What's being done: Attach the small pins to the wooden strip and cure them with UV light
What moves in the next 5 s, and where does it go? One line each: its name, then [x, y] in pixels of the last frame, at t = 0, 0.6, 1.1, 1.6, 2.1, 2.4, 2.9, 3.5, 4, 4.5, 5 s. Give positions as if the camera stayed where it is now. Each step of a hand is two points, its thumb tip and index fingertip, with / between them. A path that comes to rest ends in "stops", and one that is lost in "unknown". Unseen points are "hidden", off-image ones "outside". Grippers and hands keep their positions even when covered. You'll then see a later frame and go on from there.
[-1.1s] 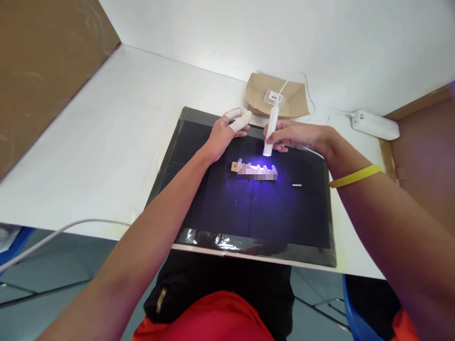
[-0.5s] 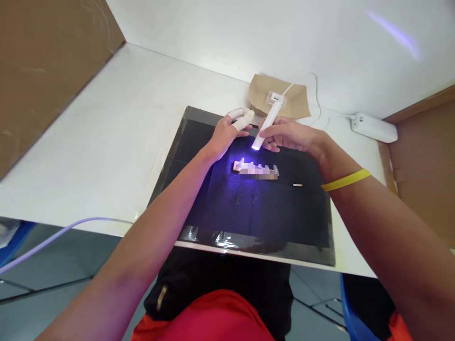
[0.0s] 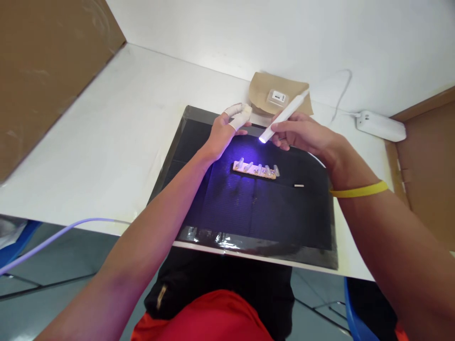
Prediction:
white corded UV light pen: [282, 118] [339, 173] [325, 186] [299, 208] [293, 215] [291, 213] [290, 210] [321, 188] [322, 190] [319, 191] [314, 191]
left hand: [249, 112]/[249, 109] [231, 111]/[216, 88] [235, 116]/[211, 87] [227, 117]/[206, 89] [232, 116]/[209, 89] [234, 115]/[207, 86] [232, 114]/[206, 87] [221, 118]/[203, 90] [226, 116]/[202, 89] [224, 117]/[203, 89] [231, 113]/[203, 89]
right hand: [266, 130]/[273, 131] [309, 176]/[319, 168] [298, 186]/[306, 180] [284, 197]/[287, 196] [277, 200]/[277, 198] [276, 200]/[276, 196] [274, 197]/[276, 194] [295, 183]/[311, 178] [297, 187]/[313, 181] [294, 189]/[309, 183] [290, 192]/[303, 183]

